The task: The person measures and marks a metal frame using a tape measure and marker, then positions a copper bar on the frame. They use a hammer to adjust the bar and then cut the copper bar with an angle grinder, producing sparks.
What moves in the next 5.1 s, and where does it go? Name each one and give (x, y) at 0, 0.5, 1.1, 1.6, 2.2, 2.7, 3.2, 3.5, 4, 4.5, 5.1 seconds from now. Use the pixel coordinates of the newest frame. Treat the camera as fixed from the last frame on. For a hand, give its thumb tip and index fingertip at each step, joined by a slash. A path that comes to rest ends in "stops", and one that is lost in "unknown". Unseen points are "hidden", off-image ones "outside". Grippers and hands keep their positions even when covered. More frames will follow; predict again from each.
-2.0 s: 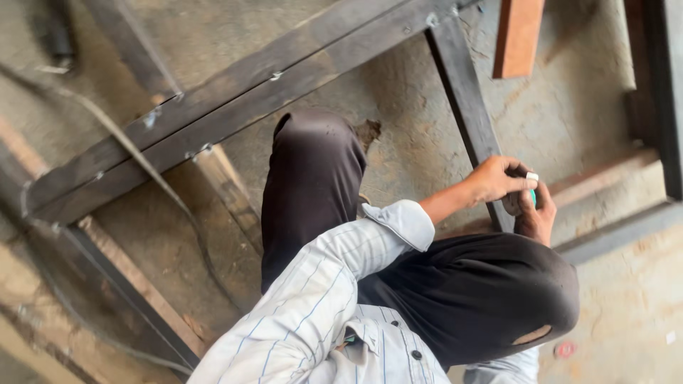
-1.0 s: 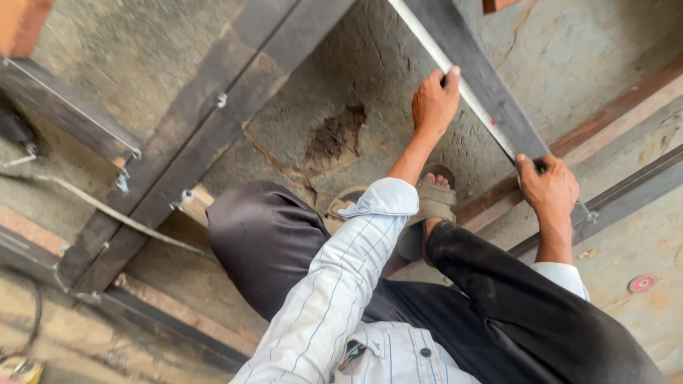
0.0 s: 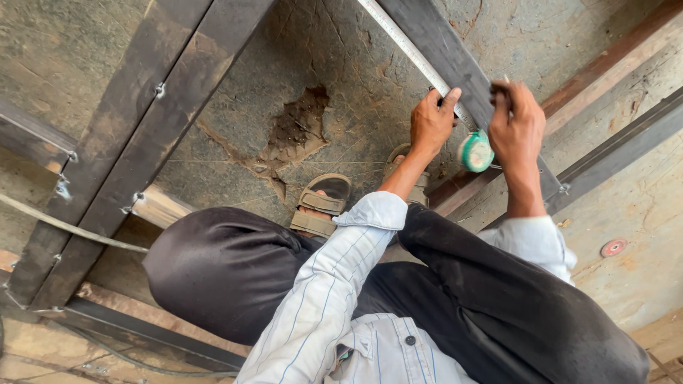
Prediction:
green and white tape measure: (476, 151) (457, 118) (450, 123) (449, 124) (448, 127) (449, 127) (450, 127) (450, 128) (458, 136) (496, 111) (482, 54)
white chalk marker: (505, 80) (444, 53) (438, 64) (439, 63) (438, 66) hidden hidden hidden hidden hidden hidden
left hand: (459, 89)/(452, 105) (453, 90)/(450, 99) (446, 97)/(446, 100) (445, 97)/(445, 100) (442, 98)/(444, 100) (441, 100)/(445, 101) (443, 101)/(447, 103) (446, 99)/(448, 102) (459, 95)/(450, 108) (598, 10)/(560, 22) outside/(534, 20)
right hand: (499, 92)/(497, 85) (445, 58)/(446, 43) (435, 66)/(436, 58) (437, 64)/(435, 57) (433, 63)/(437, 63) (434, 65)/(440, 69) (441, 55)/(451, 71) (444, 55)/(454, 69) (450, 138)/(460, 128) (529, 74)/(541, 60) outside

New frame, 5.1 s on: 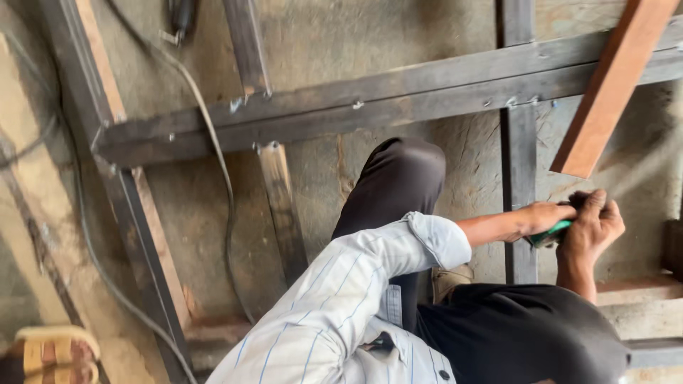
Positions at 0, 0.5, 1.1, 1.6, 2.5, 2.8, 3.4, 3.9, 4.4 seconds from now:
green and white tape measure: (549, 231) (559, 169) (282, 203) hidden hidden outside (358, 217) (336, 238) (328, 294)
grey power cable: (217, 149) (217, 149) (217, 149) (217, 149) (204, 227) (202, 207) (199, 358) stops
left hand: (594, 207)/(587, 233) (572, 166)/(565, 163) (286, 167)/(281, 166) (332, 315)/(327, 313) outside outside (356, 195)/(358, 192) (341, 230)/(340, 227) (328, 265)/(322, 260)
right hand: (600, 193)/(581, 198) (610, 201)/(594, 196) (528, 192)/(532, 192) (523, 195)/(525, 193) (416, 278)/(414, 272) (397, 278)/(395, 273) (533, 166)/(536, 161) (324, 207)/(333, 211) (280, 173)/(291, 181)

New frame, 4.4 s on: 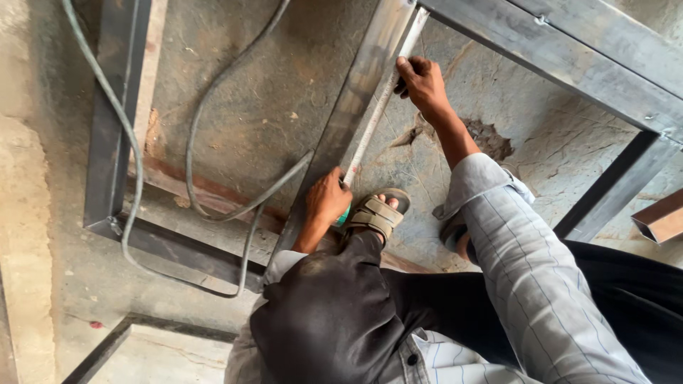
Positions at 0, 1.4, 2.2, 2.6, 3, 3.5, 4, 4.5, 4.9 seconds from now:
white chalk marker: hidden (375, 138) (362, 133) (361, 132) (363, 130) (361, 130) (367, 132) (363, 130) (370, 130)
left hand: (348, 184)/(340, 176) (333, 174)/(328, 176) (339, 182)/(331, 178) (338, 182)/(330, 177) (336, 180)/(329, 177) stops
right hand: (389, 43)/(387, 65) (372, 141)/(370, 134) (363, 136)/(363, 133) (362, 132)/(364, 131) (365, 132)/(364, 129) (363, 133)/(364, 132) (369, 134)/(369, 136) (367, 133)/(367, 133) (372, 133)/(372, 131)

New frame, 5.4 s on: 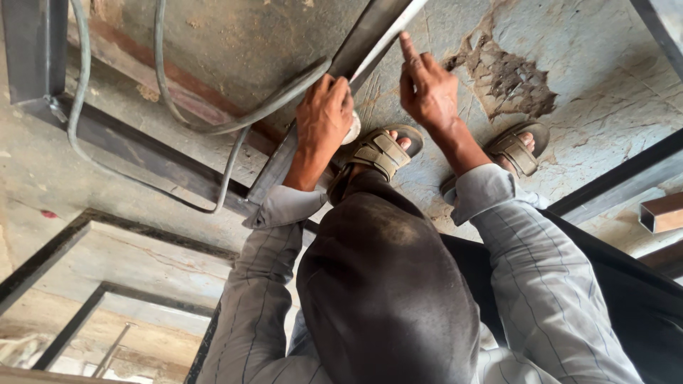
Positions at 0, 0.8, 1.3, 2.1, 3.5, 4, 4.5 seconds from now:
white chalk marker: (410, 51) (412, 50) (400, 46) hidden (418, 62) (424, 64) (420, 71)
left hand: (350, 92)/(343, 91) (351, 98)/(342, 96) (354, 103)/(346, 100) (355, 103)/(347, 96) (360, 97)/(352, 92) (359, 98)/(350, 98) (356, 103)/(349, 107)
right hand: (407, 58)/(402, 25) (410, 50)/(414, 46) (401, 50)/(405, 47) (430, 77)/(425, 81) (416, 59)/(420, 57) (419, 65)/(424, 62) (415, 69)/(420, 67)

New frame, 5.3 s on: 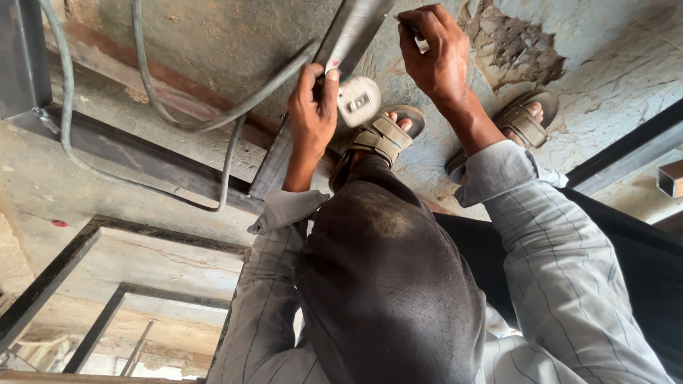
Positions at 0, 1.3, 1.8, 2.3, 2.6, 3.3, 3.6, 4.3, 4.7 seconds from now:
green and white tape measure: (359, 100) (357, 117) outside outside outside stops
white chalk marker: (397, 17) hidden hidden hidden outside stops
copper-coloured square bar: (672, 179) (672, 179) (672, 179) (672, 179) (672, 179) outside outside hidden hidden
grey power cable: (160, 107) (160, 107) (160, 107) (160, 107) outside outside outside stops
left hand: (333, 75)/(332, 78) (360, 66)/(346, 50) outside outside outside outside outside outside outside
right hand: (403, 25)/(404, 17) (412, 40)/(411, 37) (401, 4)/outside outside outside outside (666, 136)/outside unknown

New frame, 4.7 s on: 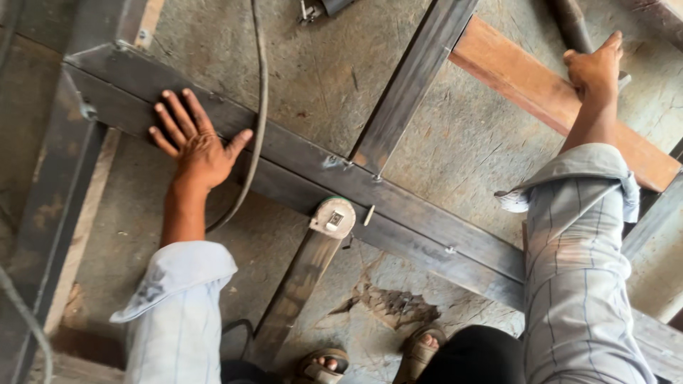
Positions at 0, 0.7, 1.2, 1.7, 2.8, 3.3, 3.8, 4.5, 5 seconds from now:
wooden-handled hammer: (573, 27) (681, 38) (481, 150) (502, 131) (407, 150) (467, 190) (467, 190) hidden hidden
black angle grinder: (333, 5) (333, 5) (333, 5) (333, 5) (333, 5) (340, 17) (350, 36) (509, 295) hidden
grey power cable: (259, 133) (259, 133) (259, 133) (259, 133) (259, 133) (259, 133) (248, 140) (160, 196) (117, 223)
left hand: (252, 131)/(182, 88) (248, 131)/(177, 89) (251, 126)/(178, 82) (252, 127)/(179, 82) (257, 125)/(183, 79) (260, 126)/(183, 80) (256, 134)/(174, 81) (386, 180)/(323, 138) (228, 327)/(237, 312)
right hand: (559, 46)/(614, 15) (673, 33)/(677, 31) (482, 143)/(514, 101) (505, 118)/(500, 116) (410, 129)/(419, 120) unknown

